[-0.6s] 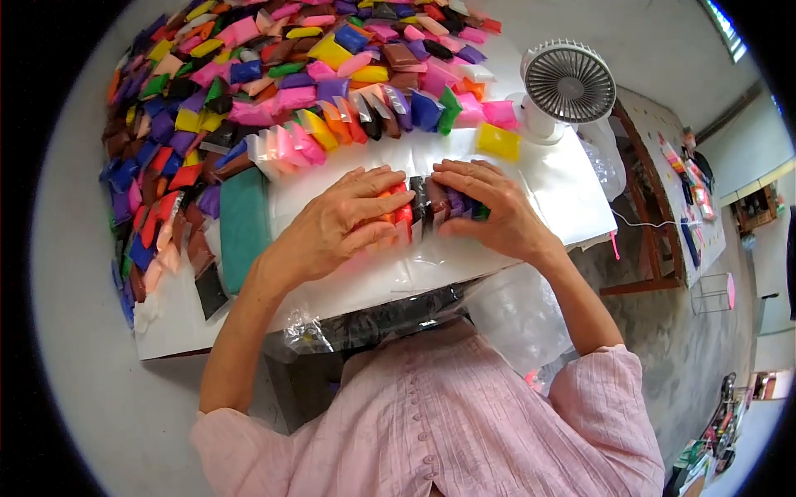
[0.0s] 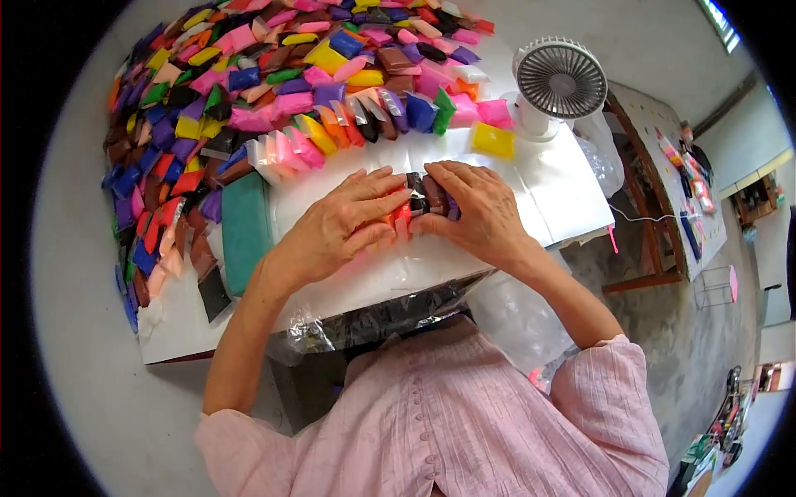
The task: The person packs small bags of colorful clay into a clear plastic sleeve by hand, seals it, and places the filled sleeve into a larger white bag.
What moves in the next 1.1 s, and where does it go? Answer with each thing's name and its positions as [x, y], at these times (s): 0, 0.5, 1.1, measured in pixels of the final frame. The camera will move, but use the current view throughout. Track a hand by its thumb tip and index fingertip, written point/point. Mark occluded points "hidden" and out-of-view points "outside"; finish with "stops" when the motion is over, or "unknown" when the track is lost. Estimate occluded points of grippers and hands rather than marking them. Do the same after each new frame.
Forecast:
right hand: [417, 225]/[434, 171] [402, 235]/[437, 184] [407, 230]/[430, 179]

